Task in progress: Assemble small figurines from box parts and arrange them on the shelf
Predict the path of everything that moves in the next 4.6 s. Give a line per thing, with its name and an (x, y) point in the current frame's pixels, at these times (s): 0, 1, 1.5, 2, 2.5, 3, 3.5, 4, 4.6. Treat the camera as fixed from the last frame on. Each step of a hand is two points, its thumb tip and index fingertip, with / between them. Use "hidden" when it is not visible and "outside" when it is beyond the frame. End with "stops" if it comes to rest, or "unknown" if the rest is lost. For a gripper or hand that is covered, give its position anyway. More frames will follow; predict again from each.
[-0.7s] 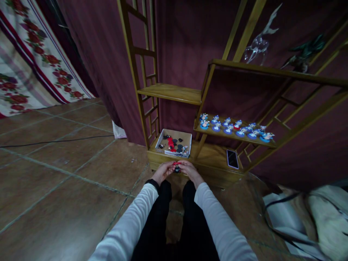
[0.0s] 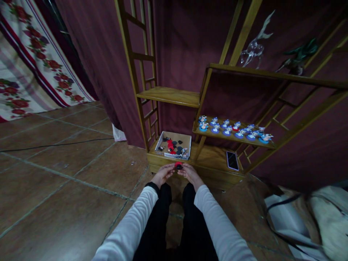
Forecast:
black-haired figurine with round red base: (178, 167) (177, 167) (178, 166) (183, 167) (187, 168) stops
left hand: (174, 167)/(175, 165) (177, 168)/(177, 168) (179, 172)/(179, 165) (181, 172)/(180, 163) (178, 172)/(181, 166) (180, 172)/(182, 170) (180, 174)/(179, 174) (179, 176)/(180, 176) (181, 172)/(183, 167)
right hand: (180, 166)/(181, 166) (178, 168)/(179, 169) (179, 169)/(180, 169) (182, 169)/(183, 168) (187, 170)/(187, 169) stops

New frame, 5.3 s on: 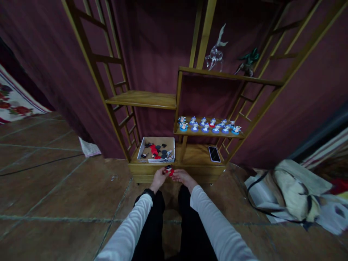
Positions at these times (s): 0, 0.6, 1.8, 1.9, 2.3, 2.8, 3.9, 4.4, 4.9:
black-haired figurine with round red base: (170, 171) (171, 171) (166, 167) (166, 168) (164, 167) (159, 137) (169, 97) stops
left hand: (172, 174)/(169, 172) (173, 173)/(168, 170) (170, 173)/(168, 167) (170, 173)/(169, 168) (168, 172)/(165, 168) (164, 140)/(160, 136) (173, 104)/(168, 99) unknown
right hand: (172, 174)/(172, 173) (174, 174)/(173, 171) (170, 171)/(169, 168) (170, 172)/(169, 168) (169, 170)/(167, 168) (174, 170)/(173, 169) (180, 180)/(177, 180) (181, 181)/(177, 179) (184, 179)/(179, 178)

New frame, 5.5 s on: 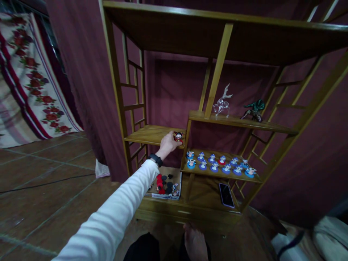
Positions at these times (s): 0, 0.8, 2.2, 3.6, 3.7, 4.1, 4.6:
left hand: (182, 144)/(176, 134) (182, 144)/(176, 134) (182, 144)/(177, 135) (152, 178)/(152, 177) (152, 178)/(152, 177) (151, 173)/(150, 173) (157, 187)/(157, 184)
right hand: (190, 230)/(184, 230) (189, 230)/(184, 229) (188, 231)/(184, 228) (177, 194)/(173, 192) (176, 191)/(172, 189) (177, 183)/(174, 183) (175, 189)/(172, 189)

